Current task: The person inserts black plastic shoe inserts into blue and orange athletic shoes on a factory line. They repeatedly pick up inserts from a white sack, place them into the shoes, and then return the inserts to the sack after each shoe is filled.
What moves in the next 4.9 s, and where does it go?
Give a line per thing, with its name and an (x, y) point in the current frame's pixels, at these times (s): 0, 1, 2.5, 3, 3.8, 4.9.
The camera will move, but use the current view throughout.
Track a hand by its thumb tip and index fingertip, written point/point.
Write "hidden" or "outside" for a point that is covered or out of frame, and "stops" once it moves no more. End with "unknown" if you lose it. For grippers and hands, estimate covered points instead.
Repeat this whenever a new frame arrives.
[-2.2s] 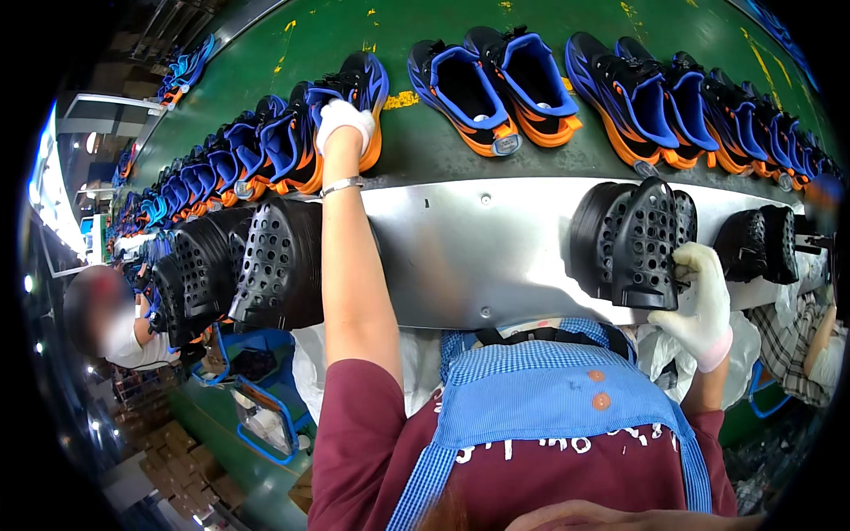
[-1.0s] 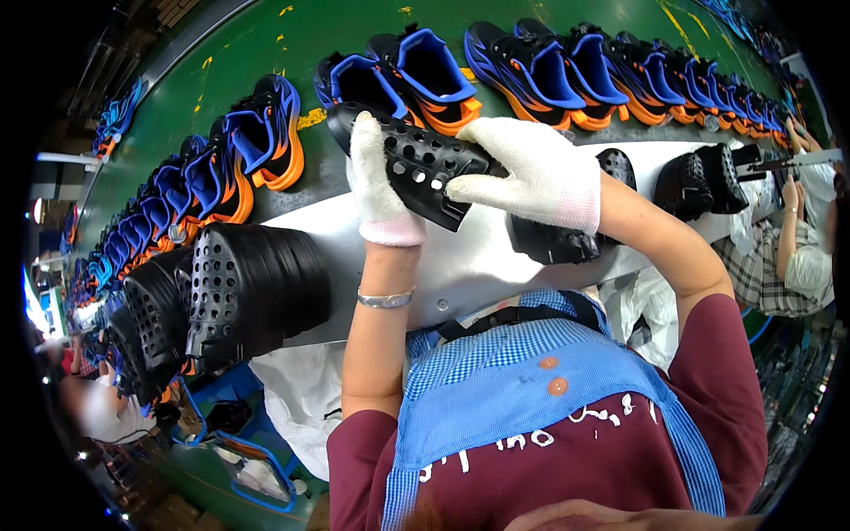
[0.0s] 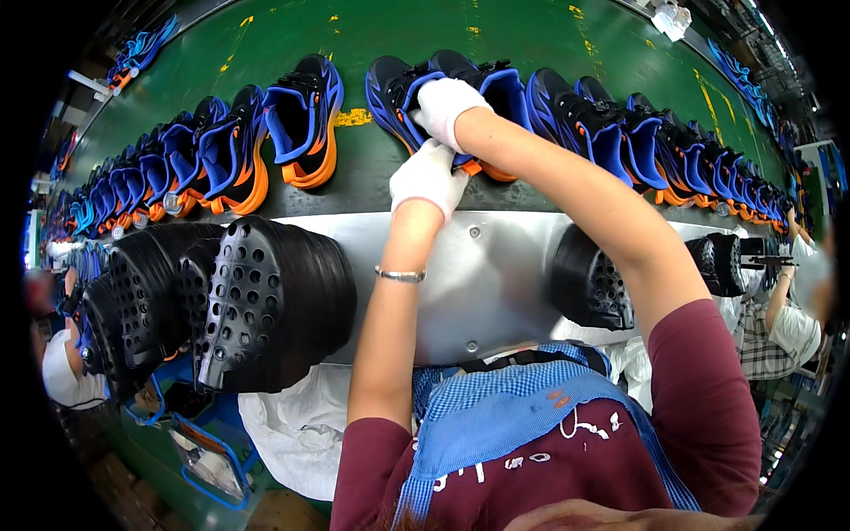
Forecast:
blue and orange athletic shoe: (405, 109) (383, 117) (369, 127) stops
blue and orange athletic shoe: (494, 100) (494, 100) (494, 100) (494, 100) (447, 104) (421, 123)
black perforated shoe insert: (646, 250) (646, 250) (641, 222) (540, 199) (449, 93) hidden
black perforated shoe insert: (607, 285) (607, 285) (607, 285) (607, 285) (607, 285) (659, 286)
left hand: (466, 167)/(449, 150) (402, 170)/(386, 148) (638, 240)/(628, 206) (547, 202)/(545, 184) (498, 158)/(484, 147) (419, 173)/(409, 130)
right hand: (420, 114)/(425, 112) (671, 237)/(667, 222) (638, 304)/(656, 267) (572, 248)/(585, 229) (461, 110)/(462, 105) (645, 312)/(655, 273)

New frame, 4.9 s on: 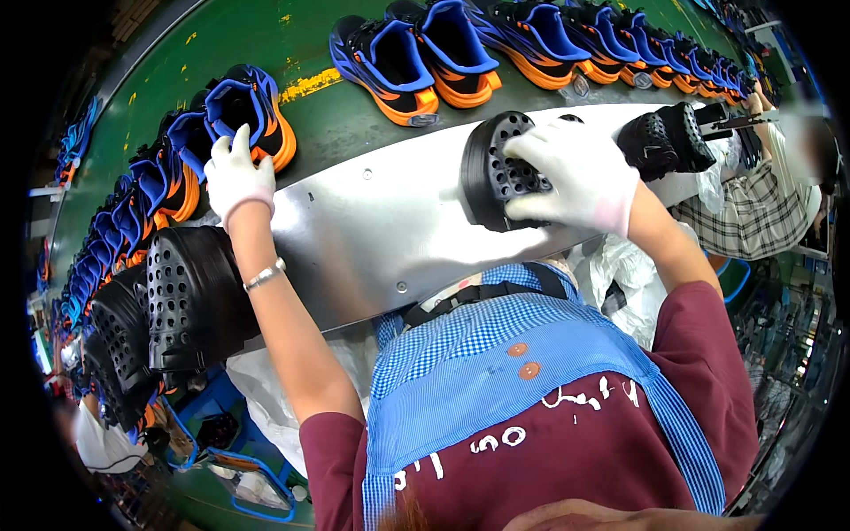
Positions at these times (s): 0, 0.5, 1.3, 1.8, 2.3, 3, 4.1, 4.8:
blue and orange athletic shoe: (385, 69) (385, 69) (385, 69) (385, 69) (375, 65) (365, 69) (347, 77) (323, 91)
black perforated shoe insert: (515, 166) (502, 169) (449, 170) (404, 147) (422, 84) hidden hidden hidden
left hand: (262, 157)/(243, 127) (443, 179)/(438, 148) (464, 141)/(480, 138) (384, 109)/(404, 90) (362, 46)/(344, 31) (384, 80)/(372, 80) (375, 113)/(353, 118) (445, 141)/(439, 120)
right hand: (523, 204)/(520, 154) (555, 224)/(564, 187) (550, 172)/(551, 142) (459, 192)/(470, 153) (461, 73)/(486, 64) (384, 72)/(380, 68) (592, 116)/(590, 103) (598, 188)/(612, 160)

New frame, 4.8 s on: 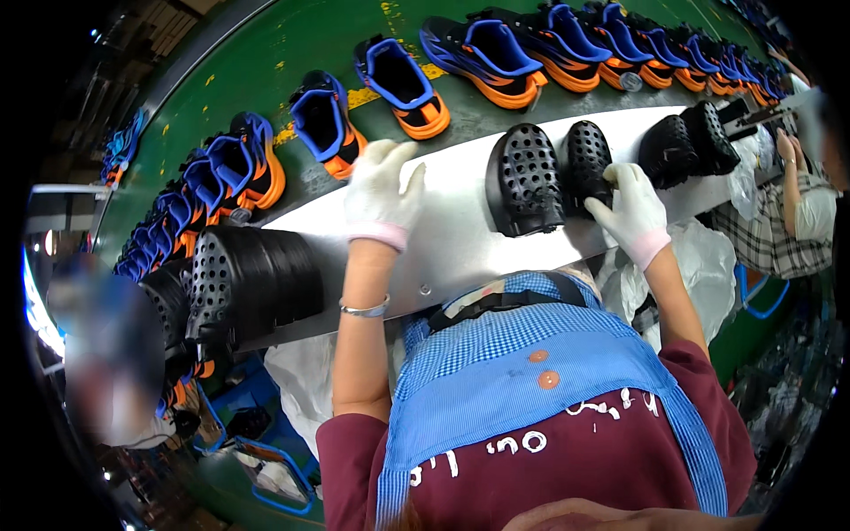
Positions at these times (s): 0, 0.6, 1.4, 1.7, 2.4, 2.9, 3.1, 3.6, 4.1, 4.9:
blue and orange athletic shoe: (401, 86) (401, 86) (401, 86) (401, 86) (374, 82) (377, 85) (374, 85) (381, 90) (368, 96) (367, 103)
black perforated shoe insert: (588, 162) (595, 162) (458, 137) (436, 117) (380, 79) hidden hidden hidden hidden hidden
black perforated shoe insert: (529, 177) (529, 177) (529, 177) (529, 177) (529, 177) (529, 177) (529, 177) (529, 177) (575, 173) (509, 151)
left hand: (419, 168)/(413, 148) (459, 178)/(453, 164) (459, 133)/(467, 126) (443, 118)/(444, 113) (434, 118)/(420, 124) (439, 125)/(419, 129) (435, 126)/(417, 129) (412, 132)/(401, 136) (426, 127)/(409, 105) (480, 113)/(490, 109)
right hand: (592, 205)/(607, 174) (597, 200)/(616, 172) (507, 172)/(499, 128) (484, 140)/(507, 127) (390, 89)/(398, 82) (377, 86)/(380, 85) (383, 92)/(383, 88) (411, 96)/(422, 91) (590, 229)/(599, 179) (545, 199)/(547, 154)

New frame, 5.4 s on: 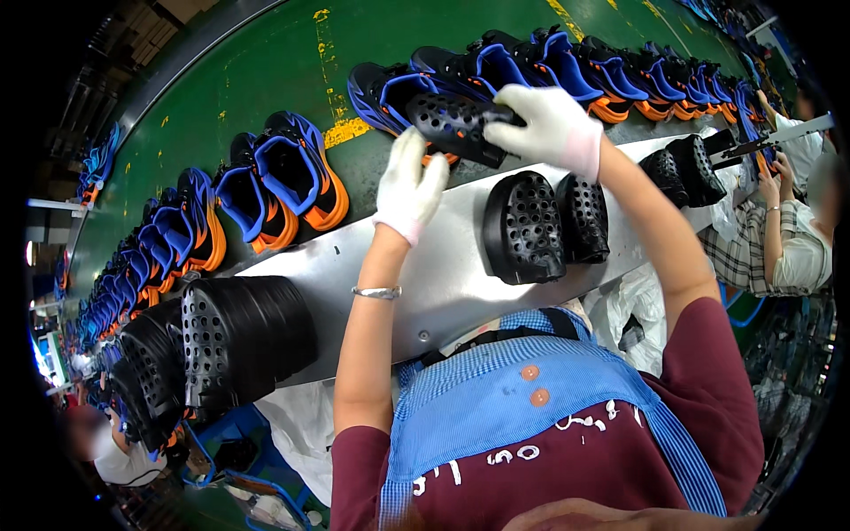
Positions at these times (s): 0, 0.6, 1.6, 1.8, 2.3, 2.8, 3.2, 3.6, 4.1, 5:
blue and orange athletic shoe: (396, 101) (390, 107) (349, 145) (357, 144) (344, 150) stops
blue and orange athletic shoe: (475, 73) (475, 73) (475, 73) (475, 73) (475, 73) (475, 73) (475, 73) (467, 87) (464, 97) (404, 115)
black perforated shoe insert: (458, 126) (396, 102) hidden hidden hidden hidden hidden hidden hidden hidden
black perforated shoe insert: (586, 219) (586, 219) (586, 219) (600, 215) (608, 217) (550, 204) (527, 146) (548, 105) (467, 94) hidden
left hand: (437, 158)/(426, 129) (443, 157)/(432, 135) (376, 182)/(361, 176) (374, 193)/(363, 161) (476, 201)/(470, 169) (556, 187)/(567, 175) (530, 150)/(520, 133) (524, 142)/(503, 115) (504, 142)/(492, 134) (428, 163)/(419, 156)
right hand: (489, 130)/(502, 115) (400, 121)/(413, 113) (610, 202)/(610, 179) (610, 257)/(615, 215) (616, 259)/(629, 235) (603, 278)/(611, 230) (574, 198)/(584, 182) (578, 122)/(595, 123) (478, 101)/(492, 101) (475, 163)/(461, 138)

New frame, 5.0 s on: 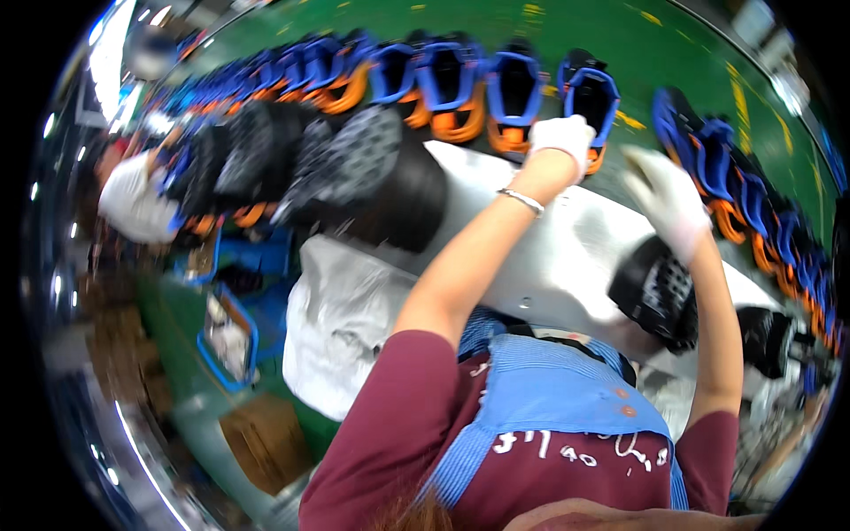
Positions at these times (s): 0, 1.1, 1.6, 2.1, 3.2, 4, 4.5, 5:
blue and orange athletic shoe: (586, 104) (498, 154) stops
white woven sack: (343, 325) (324, 364) (339, 354) (323, 352) (335, 351) (345, 352) (348, 351) (352, 348)
left hand: (581, 156)/(577, 146) (391, 309)/(401, 313) (396, 324)/(390, 316) unknown
right hand: (620, 179)/(621, 152) (422, 339)/(411, 308) (422, 331)/(433, 325) (447, 347)/(452, 339) stops

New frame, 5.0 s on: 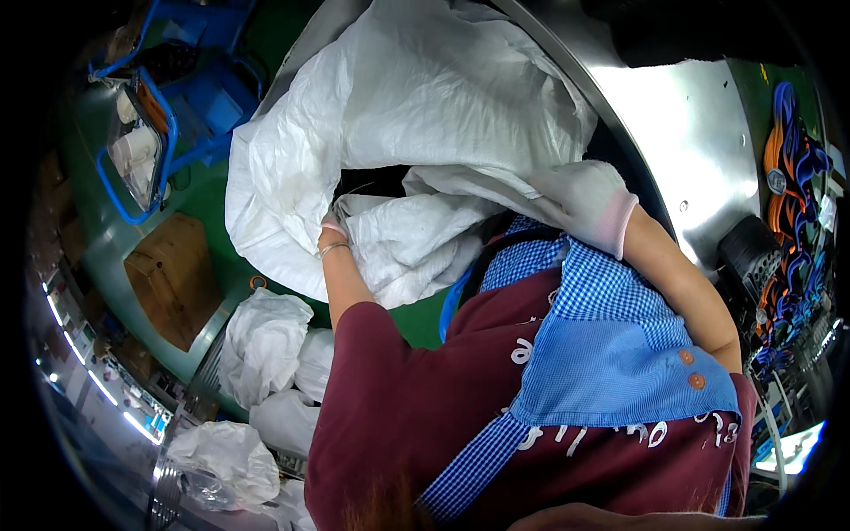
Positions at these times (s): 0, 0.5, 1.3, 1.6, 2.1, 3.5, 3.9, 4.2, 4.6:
white woven sack: (392, 153) (404, 161) (747, 224) (747, 224) (747, 224) (747, 224) (747, 224) (747, 224) (431, 153)
stack of black shoe inserts: hidden hidden (432, 186) (616, 203) (779, 309) (763, 292) (763, 264) stops
black perforated shoe insert: hidden hidden (326, 175) (440, 127) (700, 128) (787, 320) (787, 295) stops
right hand: (536, 198)/(535, 185) (525, 186)/(531, 176) (510, 208)/(503, 132) (702, 221)/(608, 160) (790, 348)/(799, 297) (750, 325)/(778, 316) (765, 377)/(786, 348) (754, 324)/(765, 283) (538, 201)/(532, 129)

